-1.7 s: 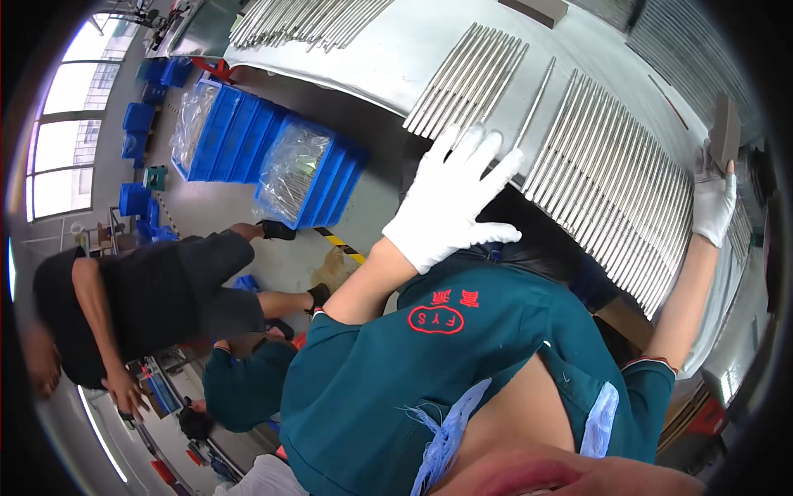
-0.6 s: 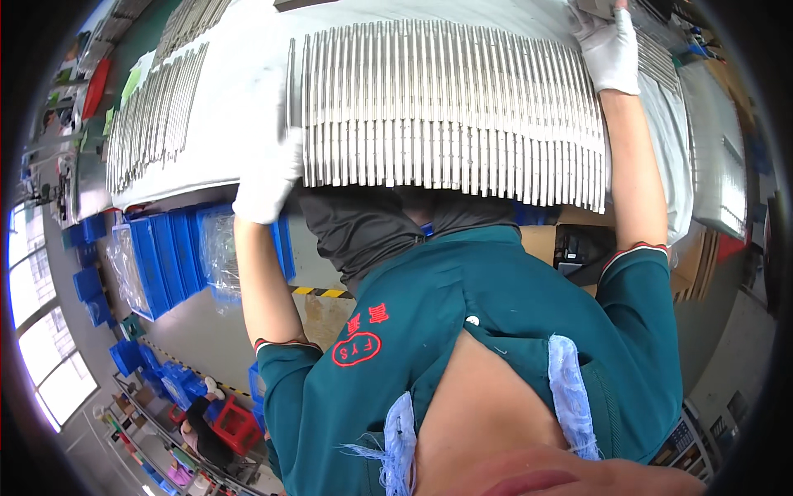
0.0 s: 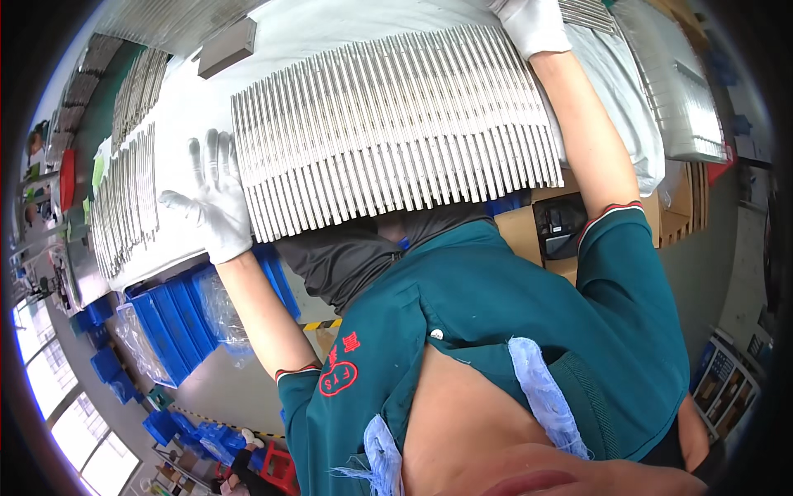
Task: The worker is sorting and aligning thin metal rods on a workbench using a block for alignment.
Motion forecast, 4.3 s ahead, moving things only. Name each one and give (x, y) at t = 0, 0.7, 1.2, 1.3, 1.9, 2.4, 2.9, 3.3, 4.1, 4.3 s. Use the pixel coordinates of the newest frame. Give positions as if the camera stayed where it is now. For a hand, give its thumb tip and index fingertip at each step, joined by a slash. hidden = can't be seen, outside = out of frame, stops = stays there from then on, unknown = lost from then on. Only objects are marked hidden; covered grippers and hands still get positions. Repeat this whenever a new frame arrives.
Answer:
large bunch of thin metal rods: (335, 139) (336, 139) (332, 141) (329, 143) (316, 146) (323, 145) (335, 139) (314, 145) (318, 138) (303, 142)
left hand: (155, 198)/(198, 140) (160, 194)/(193, 142) (325, 170)/(282, 118) (351, 169)/(308, 110) (310, 183)/(265, 130) (338, 184)/(297, 121) (445, 175)/(411, 88) (374, 178)/(336, 110) (398, 175)/(361, 100) (454, 177)/(428, 87)

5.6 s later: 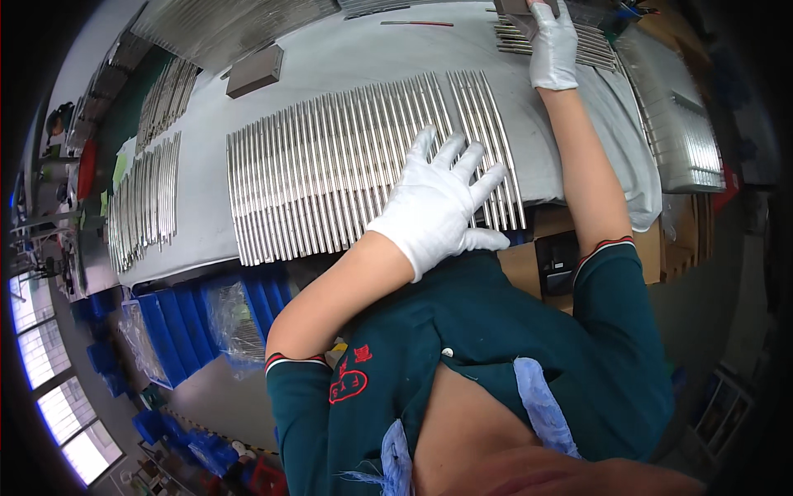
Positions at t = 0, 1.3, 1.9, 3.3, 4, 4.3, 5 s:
brown rectangular alignment block: (520, 6) hidden hidden (377, 26) stops
large bunch of thin metal rods: (325, 174) (323, 175) hidden (297, 182) (300, 174) (297, 195) (316, 168)
small bunch of thin metal rods: (465, 155) (456, 155) (456, 155) (464, 167) (437, 174) (415, 150) (425, 158)
left hand: (505, 238)/(503, 156) (266, 177)/(239, 152) unknown
right hand: outside (435, 32)/outside (383, 119)/(357, 60) (365, 154)/(329, 110) (346, 154)/(309, 129) (253, 190)/(229, 170) (334, 167)/(299, 145)

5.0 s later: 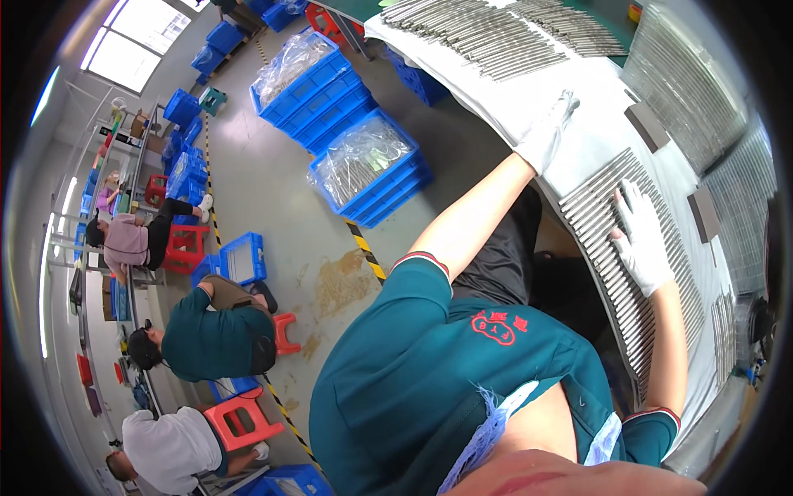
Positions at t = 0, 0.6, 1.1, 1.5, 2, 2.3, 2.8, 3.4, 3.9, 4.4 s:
large bunch of thin metal rods: (607, 211) (614, 219) (607, 234) (611, 233) (604, 243) (612, 250) (620, 259) (691, 207) (670, 161) (634, 201)
small bunch of thin metal rods: (650, 298) (648, 310) (661, 329) (667, 331) stops
left hand: (563, 96)/(567, 92) (599, 140)/(615, 137) (642, 187)/(650, 176) (644, 188)/(647, 177) (633, 197)/(642, 185) (547, 162)/(572, 141) (596, 252)/(619, 265) (710, 208)/(708, 196) (685, 183)/(686, 159) (658, 219)/(654, 161)
right hand: (615, 228)/(619, 190) (662, 293)/(674, 258) (651, 209)/(664, 195) (659, 204)/(667, 192) (641, 215)/(658, 202) (621, 348)/(668, 288) (622, 312)/(643, 278) (686, 206)/(679, 192) (626, 196)/(627, 178) (614, 196)/(600, 193)

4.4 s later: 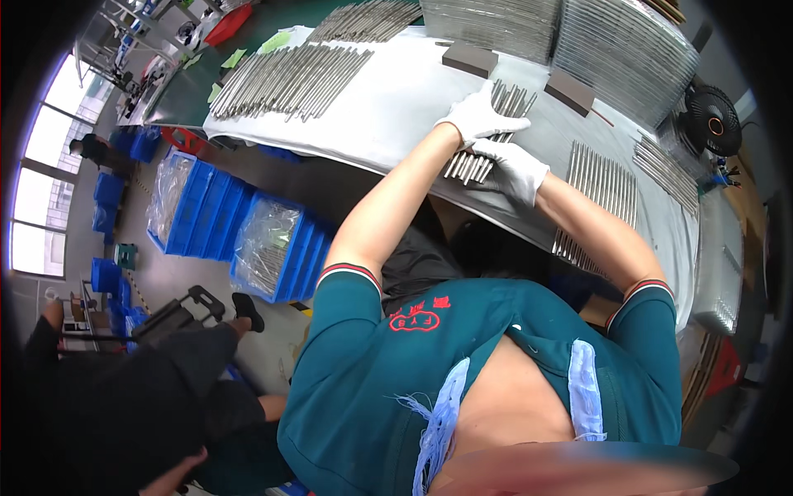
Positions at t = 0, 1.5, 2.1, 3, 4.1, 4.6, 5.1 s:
large bunch of thin metal rods: (492, 131) (446, 135) stops
small bunch of thin metal rods: (597, 207) (595, 223) (586, 236) (649, 175) (564, 171) (540, 186) (542, 186)
left hand: (525, 129)/(496, 84) (610, 167)/(597, 155) (551, 211)/(576, 190) (646, 200)/(655, 169) (593, 169)/(574, 112) (581, 173)/(567, 138) (455, 120)/(433, 80)
right hand: (468, 141)/(456, 147) (609, 168)/(610, 156) (630, 257)/(627, 205) (666, 182)/(627, 127) (545, 177)/(533, 179) (573, 189)/(573, 189) (494, 176)/(487, 135)

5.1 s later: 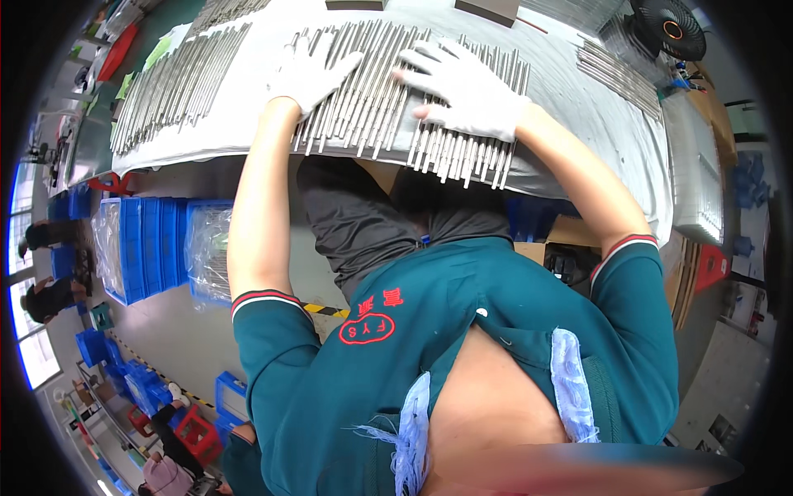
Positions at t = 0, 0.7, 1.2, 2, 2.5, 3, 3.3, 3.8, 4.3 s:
large bunch of thin metal rods: (353, 89) (343, 88) (380, 84) (387, 91) (367, 89) (382, 89) (383, 92) (373, 93) (376, 90)
small bunch of thin metal rods: (471, 114) (503, 124) (501, 121) (501, 122) (496, 124) (494, 126) (494, 126) (490, 109) (490, 109)
left hand: (357, 65)/(324, 30) (294, 62)/(277, 45) (350, 67)/(315, 45) (390, 71)/(371, 41) (326, 65)/(318, 45) (369, 76)/(352, 64) (377, 77)/(353, 68) (370, 190)/(353, 124) (388, 182)/(375, 106)
right hand: (412, 114)/(393, 71) (491, 149)/(470, 95) (492, 145)/(462, 102) (464, 136)/(441, 89) (495, 141)/(472, 95) unknown

